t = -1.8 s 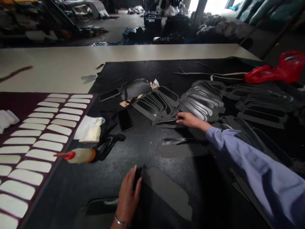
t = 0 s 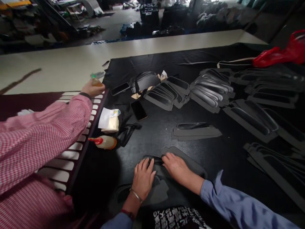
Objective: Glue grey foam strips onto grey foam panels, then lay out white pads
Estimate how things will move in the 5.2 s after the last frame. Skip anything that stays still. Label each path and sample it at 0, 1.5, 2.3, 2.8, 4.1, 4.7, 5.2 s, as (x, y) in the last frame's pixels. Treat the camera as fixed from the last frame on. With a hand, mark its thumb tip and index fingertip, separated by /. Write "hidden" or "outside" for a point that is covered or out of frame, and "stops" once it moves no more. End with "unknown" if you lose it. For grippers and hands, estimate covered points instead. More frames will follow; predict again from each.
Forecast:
grey foam panel with glossy strip: (159, 165) (161, 167) (158, 168) (164, 128) (166, 125) stops
grey foam panel with glossy strip: (196, 130) (196, 130) (196, 130) (196, 130) (196, 130) (193, 128) (206, 131)
left hand: (152, 171)/(154, 160) (147, 164)/(142, 156) (142, 168)/(140, 161) unknown
right hand: (166, 164)/(164, 163) (181, 169)/(182, 168) (177, 168)/(179, 164) (179, 122)/(180, 120) (198, 139)/(195, 128) (202, 126)/(201, 124) (211, 125)/(212, 124)

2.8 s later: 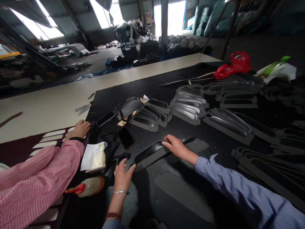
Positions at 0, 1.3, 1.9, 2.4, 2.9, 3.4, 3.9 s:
grey foam panel with glossy strip: (193, 144) (193, 144) (181, 144) (193, 146) (200, 136) (171, 137) (156, 144)
right hand: (164, 144)/(165, 142) (187, 157)/(182, 145) (188, 141)/(187, 140) (195, 140)/(195, 138) (203, 129)/(207, 128) (174, 129)/(176, 128) (161, 135)/(161, 134)

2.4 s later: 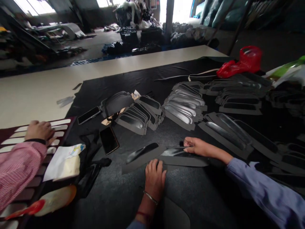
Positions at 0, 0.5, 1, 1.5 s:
grey foam panel with glossy strip: (182, 156) (190, 146) (156, 144) (141, 149)
left hand: (162, 170)/(160, 162) (152, 163)/(149, 155) (151, 168)/(150, 161) (143, 170)/(144, 163)
right hand: (185, 150)/(186, 148) (195, 140)/(200, 138) (161, 137)/(165, 134) (148, 140)/(148, 139)

